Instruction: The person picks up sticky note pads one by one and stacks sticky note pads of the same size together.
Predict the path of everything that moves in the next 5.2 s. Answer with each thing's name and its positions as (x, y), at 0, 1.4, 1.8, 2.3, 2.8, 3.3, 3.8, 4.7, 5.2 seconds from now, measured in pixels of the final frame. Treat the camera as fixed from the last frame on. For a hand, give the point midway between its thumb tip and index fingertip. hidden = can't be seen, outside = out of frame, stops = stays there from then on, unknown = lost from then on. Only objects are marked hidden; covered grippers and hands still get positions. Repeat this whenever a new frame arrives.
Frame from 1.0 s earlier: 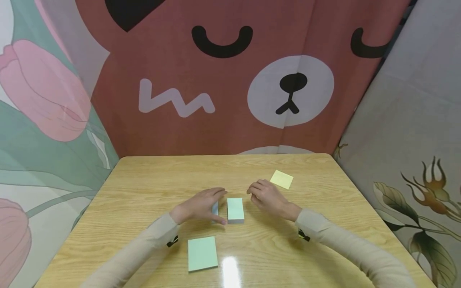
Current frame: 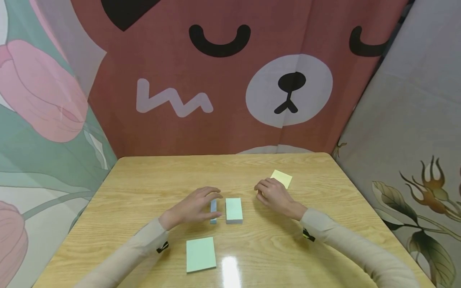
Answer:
left hand: (223, 206) (216, 217) (214, 221) (214, 229) (214, 232) (212, 236) (212, 242) (213, 255) (212, 260)
right hand: (259, 191) (266, 191) (267, 193) (269, 192) (271, 189) (272, 188) (275, 186) (282, 186) (284, 185)

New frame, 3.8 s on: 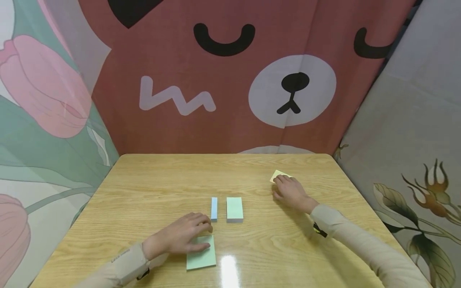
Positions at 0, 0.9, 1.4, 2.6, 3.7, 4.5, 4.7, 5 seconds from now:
left hand: (213, 240) (213, 253) (212, 258) stops
right hand: (276, 186) (283, 186) (285, 186) (286, 186) (286, 185) (285, 184) stops

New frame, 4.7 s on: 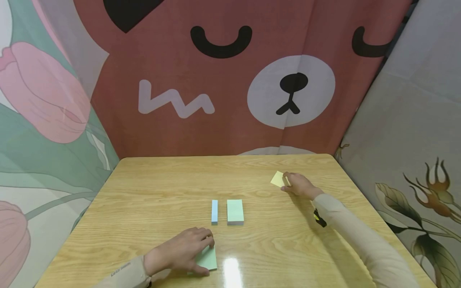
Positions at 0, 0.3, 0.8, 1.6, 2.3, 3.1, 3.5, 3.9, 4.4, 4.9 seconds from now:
yellow square sticky note pad: (281, 180) (281, 181) (281, 181) (282, 182) (283, 184) (282, 182) (283, 185) (285, 189) (280, 194) (277, 198)

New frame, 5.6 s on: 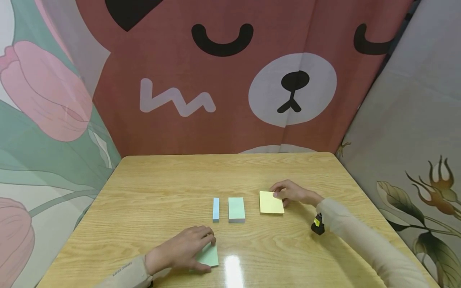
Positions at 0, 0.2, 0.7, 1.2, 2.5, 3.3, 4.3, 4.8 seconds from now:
yellow square sticky note pad: (272, 202) (270, 204) (267, 208) stops
left hand: (216, 258) (216, 259) (216, 259) (215, 259) (216, 259) (216, 259) (209, 244) (210, 246)
right hand: (274, 194) (272, 196) (269, 200) (267, 202) (267, 203) (272, 211) stops

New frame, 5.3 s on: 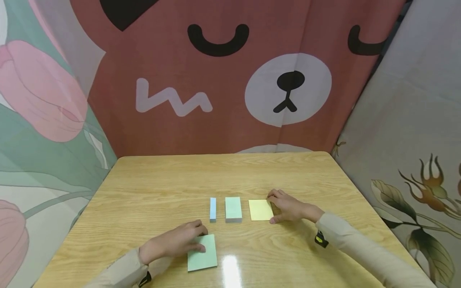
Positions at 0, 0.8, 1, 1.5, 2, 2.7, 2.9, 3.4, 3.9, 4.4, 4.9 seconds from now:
green square sticky note pad: (202, 253) (205, 252) (209, 251) (219, 246) (232, 242) (245, 221) (248, 217) (257, 210) (261, 208) stops
left hand: (209, 243) (213, 242) (218, 240) (228, 233) (241, 229) (251, 210) (254, 205) (262, 198) (266, 196) (268, 196) (270, 196)

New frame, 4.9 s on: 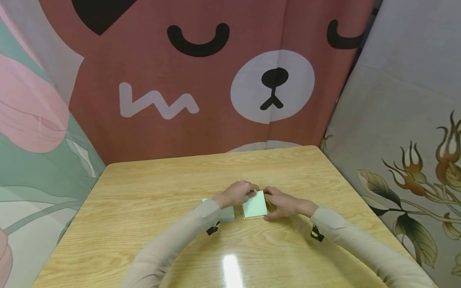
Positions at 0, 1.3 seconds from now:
left hand: (260, 193) (260, 208)

